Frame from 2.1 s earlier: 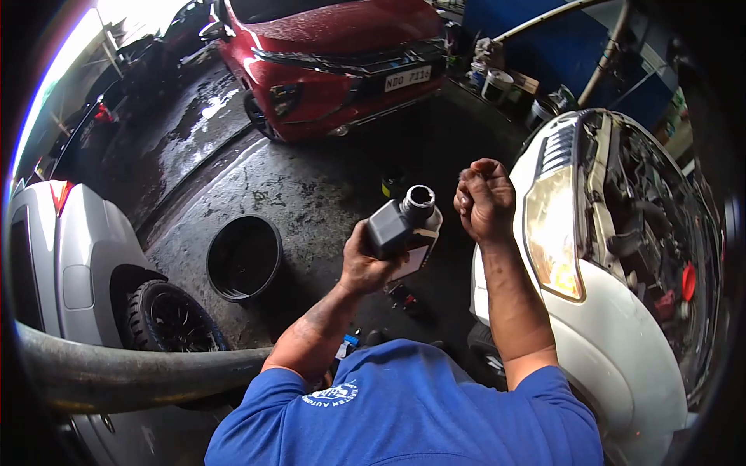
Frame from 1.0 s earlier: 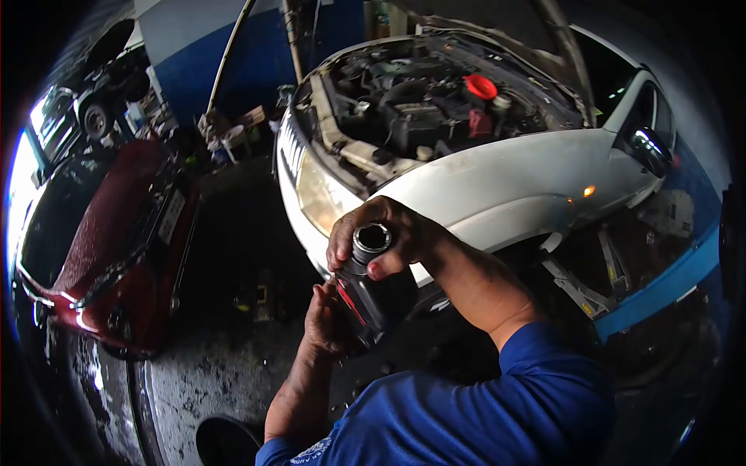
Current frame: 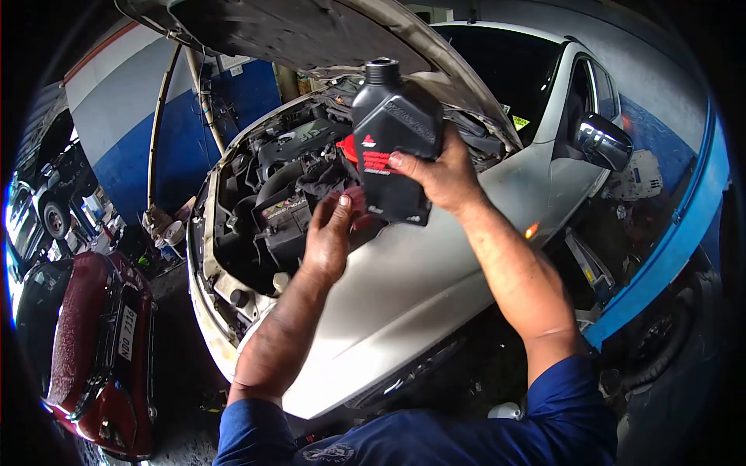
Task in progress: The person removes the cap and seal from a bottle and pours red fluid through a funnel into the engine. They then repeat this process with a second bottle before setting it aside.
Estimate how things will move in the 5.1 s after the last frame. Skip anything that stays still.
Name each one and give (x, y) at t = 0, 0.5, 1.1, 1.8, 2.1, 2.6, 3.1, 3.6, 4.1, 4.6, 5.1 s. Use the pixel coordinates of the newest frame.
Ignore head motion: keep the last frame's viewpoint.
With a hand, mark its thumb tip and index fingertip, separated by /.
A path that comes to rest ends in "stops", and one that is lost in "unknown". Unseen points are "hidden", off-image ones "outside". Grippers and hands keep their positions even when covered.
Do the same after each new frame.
black transmission fluid bottle: (396, 149) (407, 116) (404, 122) (406, 126) (407, 127) (404, 127) (405, 131) (407, 132) (407, 130) stops
red plastic funnel: (349, 148) (349, 148) (365, 148) stops
left hand: (342, 194)/(345, 191) (361, 167)/(331, 141) (373, 163)/(344, 135) (363, 161)/(350, 136) (363, 159)/(353, 134) (370, 167)/(357, 133) (362, 162)/(360, 135) (364, 161)/(358, 127) stops
right hand: (391, 162)/(406, 130) (401, 126)/(418, 104) (400, 128)/(416, 112) (403, 134)/(418, 115) (404, 134)/(418, 115) (401, 133)/(414, 117) (403, 136)/(415, 116) (400, 135)/(415, 118) (401, 129)/(411, 111) (402, 125)/(409, 109) (399, 121)/(410, 106)

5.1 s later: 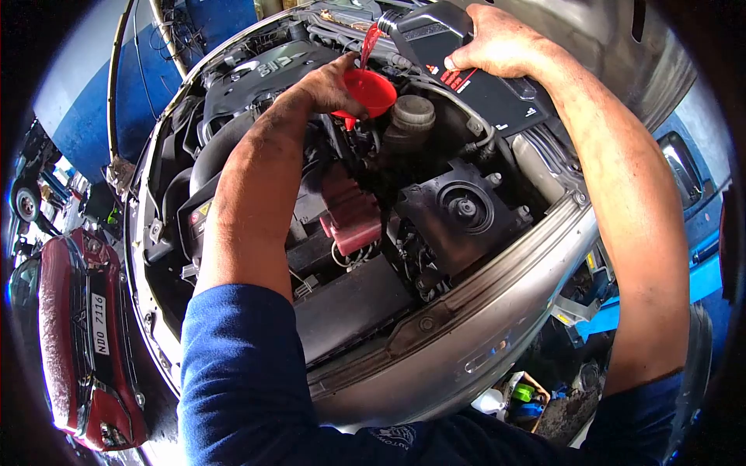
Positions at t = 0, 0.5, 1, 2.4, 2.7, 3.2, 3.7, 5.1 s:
black transmission fluid bottle: (464, 70) (467, 66) (465, 59) (466, 64) (454, 74) (449, 81) (452, 84) (450, 87)
left hand: (363, 118)/(358, 58) (363, 119)/(357, 57) (364, 117)/(359, 59) (364, 118)/(356, 61) (366, 118)/(352, 56) (367, 119)/(357, 67) (362, 117)/(356, 65) (342, 117)/(365, 66)
right hand: (455, 62)/(476, 37) (450, 59)/(475, 30) (449, 54)/(474, 24) (450, 58)/(476, 27) (440, 68)/(469, 38) (441, 76)/(470, 44) (447, 78)/(474, 49) (449, 79)/(475, 51)

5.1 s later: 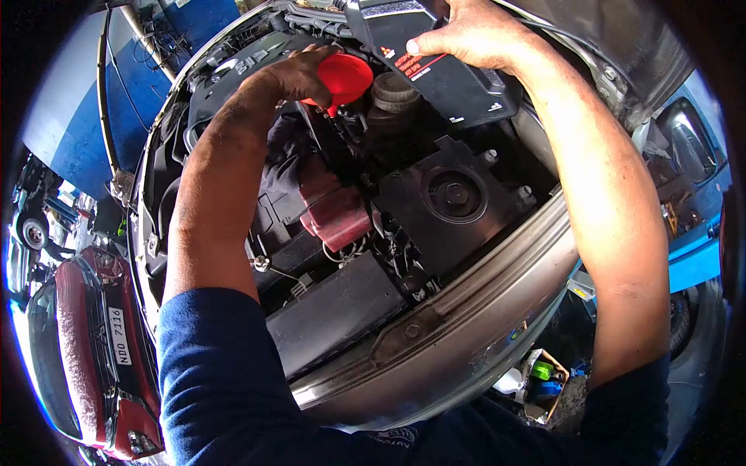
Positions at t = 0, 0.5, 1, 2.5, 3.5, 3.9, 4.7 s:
red plastic funnel: (343, 79) (346, 82) (331, 69) (342, 74) stops

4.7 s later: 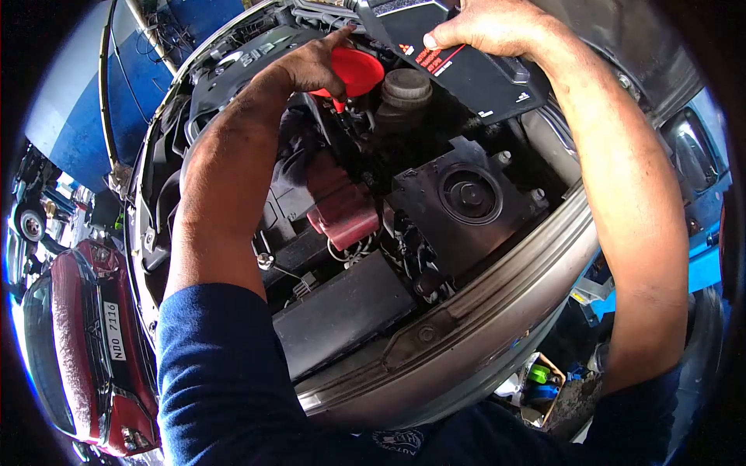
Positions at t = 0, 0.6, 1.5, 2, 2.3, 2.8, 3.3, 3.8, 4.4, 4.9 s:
black transmission fluid bottle: (452, 54) (464, 60) (456, 61) (457, 58) (456, 57) (457, 58) (457, 59) (460, 62) (462, 62) (466, 61)
left hand: (341, 98)/(353, 30) (342, 98)/(345, 23) (342, 94)/(330, 20) (345, 97)/(340, 31) (343, 96)/(325, 26) (343, 93)/(332, 22) stops
right hand: (439, 46)/(464, 10) (446, 53)/(472, 17) (436, 56)/(459, 23) (436, 51)/(457, 18) (437, 50)/(458, 18) (436, 52)/(459, 19) (437, 54)/(456, 21) (439, 55)/(459, 21) (441, 56)/(466, 26) (444, 55)/(467, 25)

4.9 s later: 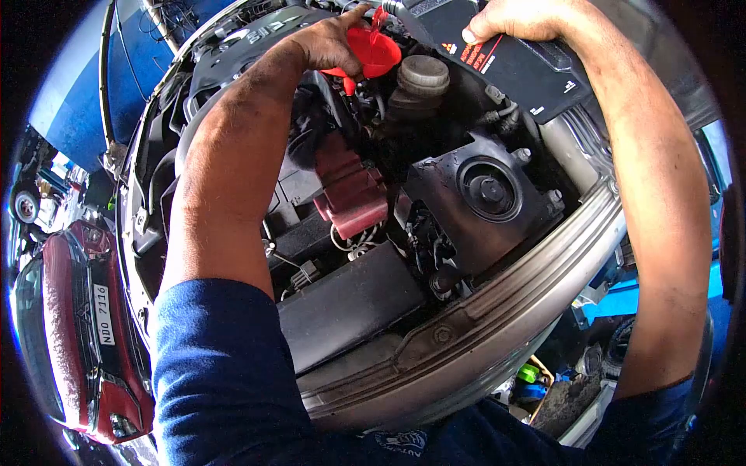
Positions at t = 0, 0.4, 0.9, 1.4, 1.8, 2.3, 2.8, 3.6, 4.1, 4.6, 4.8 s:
black transmission fluid bottle: (497, 52) (499, 53) (503, 53) (494, 55) (490, 57) (489, 57) (489, 58) (485, 60) (476, 62) (470, 63) (469, 61)
right hand: (477, 43)/(499, 17) (480, 42)/(500, 18) (483, 42)/(504, 17) (477, 47)/(498, 20) (468, 49)/(492, 19) (466, 50)/(494, 21) (467, 51)/(496, 24) (463, 47)/(492, 15) (454, 53)/(484, 30) (449, 58)/(476, 31) (445, 58)/(473, 32)

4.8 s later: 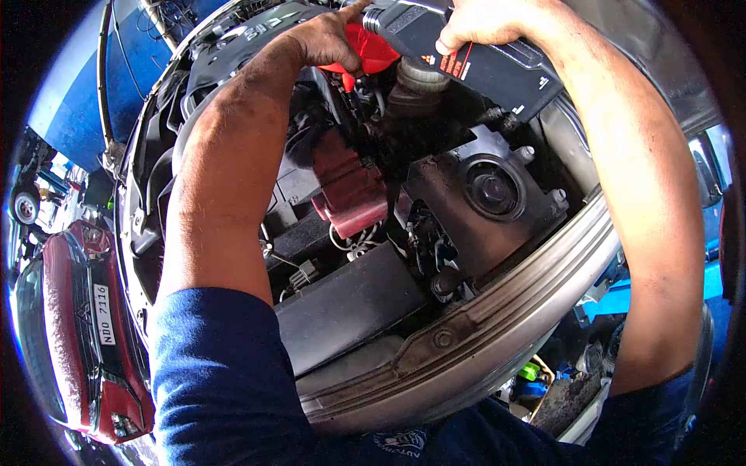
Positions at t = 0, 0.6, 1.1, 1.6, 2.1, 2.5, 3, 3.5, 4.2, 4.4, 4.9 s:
left hand: (356, 73)/outside (355, 70)/(354, 1) (356, 70)/(356, 0) (348, 76)/(357, 39) (356, 75)/(369, 28) (358, 74)/(368, 28) (354, 69)/(363, 28) stops
right hand: (446, 52)/(475, 26) (449, 53)/(478, 27) (454, 50)/(485, 26) (441, 38)/(477, 22) (454, 31)/(478, 20) (456, 31)/(482, 18) (454, 33)/(482, 15) (450, 32)/(478, 12) (457, 41)/(486, 16) (459, 44)/(489, 19) (453, 46)/(483, 19)

